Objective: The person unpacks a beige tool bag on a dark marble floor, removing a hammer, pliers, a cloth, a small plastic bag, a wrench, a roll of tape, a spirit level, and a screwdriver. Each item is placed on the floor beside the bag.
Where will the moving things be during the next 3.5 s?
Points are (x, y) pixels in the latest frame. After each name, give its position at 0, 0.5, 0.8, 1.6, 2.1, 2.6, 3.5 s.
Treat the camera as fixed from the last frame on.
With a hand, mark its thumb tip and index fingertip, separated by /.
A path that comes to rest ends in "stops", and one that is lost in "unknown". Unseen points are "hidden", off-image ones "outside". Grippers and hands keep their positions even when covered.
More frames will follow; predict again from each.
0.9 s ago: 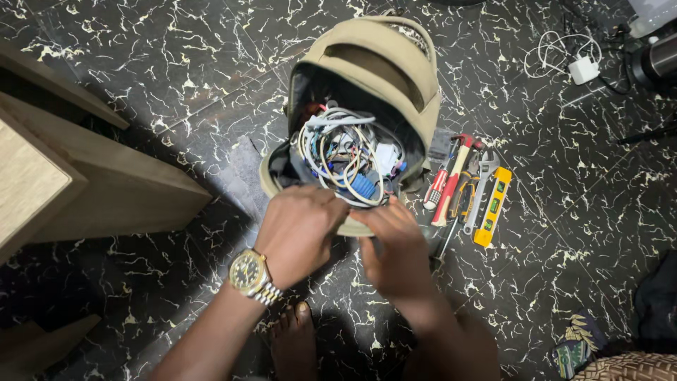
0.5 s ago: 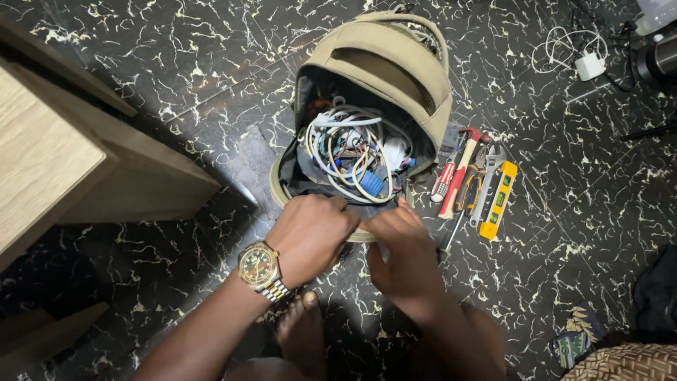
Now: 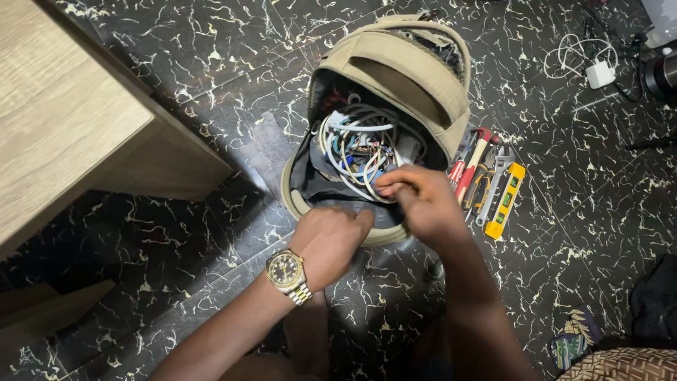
beige tool bag: (383, 130) (382, 129) (380, 128) (375, 129) (378, 124) (383, 125) (395, 111)
tangled white cables: (361, 150) (359, 154) (357, 154) (355, 153) (353, 151) (360, 150) (385, 136)
left hand: (349, 242)/(355, 226) (348, 237)/(351, 228) (344, 241)/(351, 227) (345, 240)/(349, 226) (348, 241)/(351, 226) (376, 250)/(363, 219) (380, 201)/(368, 204)
right hand: (396, 187)/(376, 183) (425, 191)/(407, 166) (412, 178)/(398, 170) (382, 200)/(375, 188) (390, 161)/(370, 149) (371, 191)/(362, 181) (447, 137)/(437, 132)

